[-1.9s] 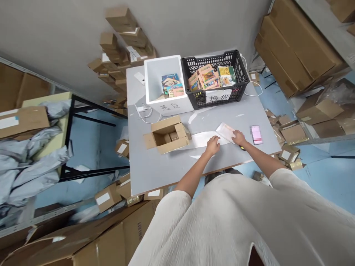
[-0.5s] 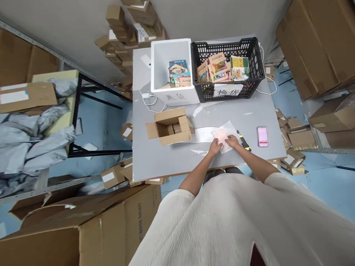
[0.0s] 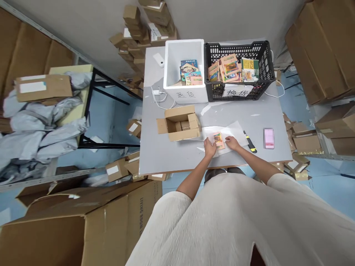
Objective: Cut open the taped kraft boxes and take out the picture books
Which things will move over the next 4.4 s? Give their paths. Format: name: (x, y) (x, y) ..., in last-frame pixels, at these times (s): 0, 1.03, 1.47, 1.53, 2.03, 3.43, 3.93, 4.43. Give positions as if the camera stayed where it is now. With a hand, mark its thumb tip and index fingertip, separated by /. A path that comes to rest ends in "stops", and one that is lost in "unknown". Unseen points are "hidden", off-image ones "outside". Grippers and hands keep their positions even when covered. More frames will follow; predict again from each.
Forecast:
small pink picture book: (219, 141) (220, 140) (225, 144) (227, 144) (236, 143) (228, 134) (224, 138) (227, 132)
white wrapping sheet: (229, 136) (227, 136) (226, 135) (224, 136) (229, 135) (182, 118) (180, 121) (180, 121)
left hand: (214, 143)/(210, 138) (213, 145)/(215, 137) (214, 143)/(214, 139) (216, 143)/(215, 139) (229, 141)/(232, 137) (183, 127)/(186, 128) (213, 132)/(216, 129) (226, 131)/(223, 134)
right hand: (226, 142)/(224, 140) (225, 140)/(223, 139) (229, 138)/(225, 138) (233, 137)/(229, 137) (241, 138)/(238, 137) (232, 133)/(231, 131) (230, 134)/(227, 133) (232, 133)/(234, 129)

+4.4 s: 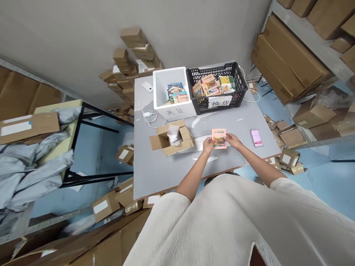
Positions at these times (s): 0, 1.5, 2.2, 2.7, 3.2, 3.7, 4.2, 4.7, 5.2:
small pink picture book: (219, 138) (215, 131) (214, 126) (209, 102) (200, 89) stops
left hand: (216, 137)/(215, 140) (216, 130)/(217, 132) (211, 135)/(210, 130) (204, 111)/(203, 106) (198, 107)/(197, 102) (185, 123)/(185, 118) unknown
right hand: (223, 138)/(224, 134) (220, 138)/(217, 135) (218, 133)/(220, 132) (212, 106)/(214, 106) (208, 98)/(208, 97) (201, 119)/(201, 118) (192, 139)/(192, 136) (192, 133)/(192, 135) (189, 135)/(191, 136)

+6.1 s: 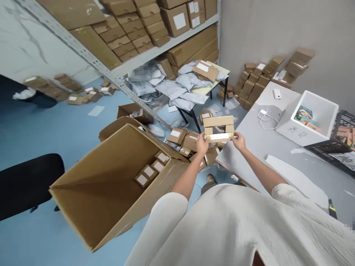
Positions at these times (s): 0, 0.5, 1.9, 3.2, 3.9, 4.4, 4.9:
open kraft box: (219, 129) (203, 140) hidden hidden hidden hidden hidden
taped kraft box with white label: hidden hidden (149, 170) (167, 159) (156, 164) (119, 166) (157, 150)
left hand: (207, 139)/(205, 133) (190, 153)/(190, 145) (136, 185)/(137, 179) (159, 178)/(160, 174) (160, 181)/(162, 178) (127, 174)/(129, 170) (163, 154)/(164, 147)

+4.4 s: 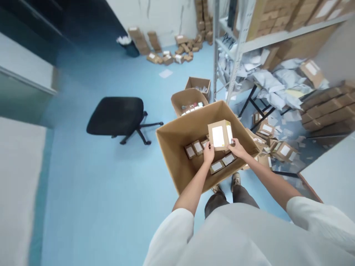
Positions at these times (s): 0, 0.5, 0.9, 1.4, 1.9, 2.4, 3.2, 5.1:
taped kraft box with white label: (220, 135) (271, 140) (297, 165) (303, 173) (335, 190) stops
taped kraft box with white label: (233, 141) (233, 141) (233, 141) (233, 141) (233, 141) (233, 141) (228, 147) (258, 142)
left hand: (212, 144)/(212, 141) (264, 147)/(263, 140) (295, 170)/(295, 162) (288, 163)/(289, 157) (223, 145)/(224, 138) (211, 152)/(211, 147) (217, 165)/(217, 160) (238, 143)/(239, 140)
right hand: (227, 146)/(231, 140) (281, 157)/(279, 154) (309, 183)/(305, 178) (310, 175)/(311, 169) (250, 144)/(246, 140) (234, 146)/(233, 144) (228, 154)/(231, 149) (258, 149)/(260, 143)

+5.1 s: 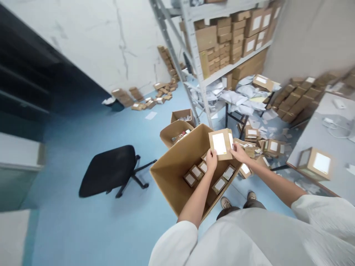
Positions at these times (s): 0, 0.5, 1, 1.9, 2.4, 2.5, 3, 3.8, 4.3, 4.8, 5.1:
taped kraft box with white label: (221, 144) (286, 145) (311, 153) (317, 159) stops
taped kraft box with white label: (220, 185) (220, 185) (220, 185) (220, 185) (220, 185) (220, 185) (219, 179) (211, 171) (216, 151) (269, 143) (296, 149)
left hand: (214, 150)/(215, 148) (276, 151)/(274, 145) (298, 158)/(298, 152) (210, 172)/(211, 167) (207, 180)/(208, 176) (209, 181)/(210, 177) (214, 184)/(215, 181) (210, 179)/(210, 177) (215, 160)/(214, 157) (262, 152)/(255, 144) (288, 157)/(279, 147)
right hand: (229, 149)/(231, 145) (292, 154)/(290, 150) (313, 164)/(313, 161) (229, 164)/(225, 162) (223, 175)/(220, 175) (224, 176)/(222, 176) (226, 180)/(222, 176) (218, 176)/(215, 168) (222, 160)/(230, 152) (273, 154)/(281, 152) (301, 159)/(297, 160)

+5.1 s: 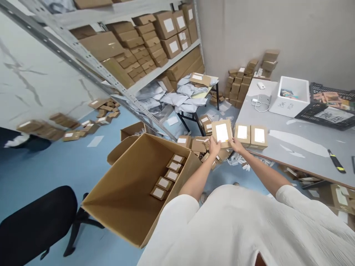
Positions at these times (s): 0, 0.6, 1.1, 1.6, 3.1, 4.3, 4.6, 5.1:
taped kraft box with white label: (259, 136) (259, 136) (259, 136) (259, 136) (287, 134) (280, 134) (272, 132) (280, 132)
taped kraft box with white label: (222, 133) (226, 129) (249, 126) (248, 124) (243, 121) stops
left hand: (219, 141)/(212, 136) (222, 133)/(219, 128) (244, 130)/(241, 124) (244, 129)/(241, 127) (255, 131)/(254, 126) (273, 142)/(274, 135) (264, 138)/(265, 136) (274, 138)/(272, 133)
right hand: (228, 139)/(230, 140) (231, 134)/(231, 138) (254, 131)/(254, 135) (253, 129)/(252, 130) (269, 141)/(270, 134) (281, 142)/(283, 139) (276, 138)/(278, 136) (282, 139)/(282, 137)

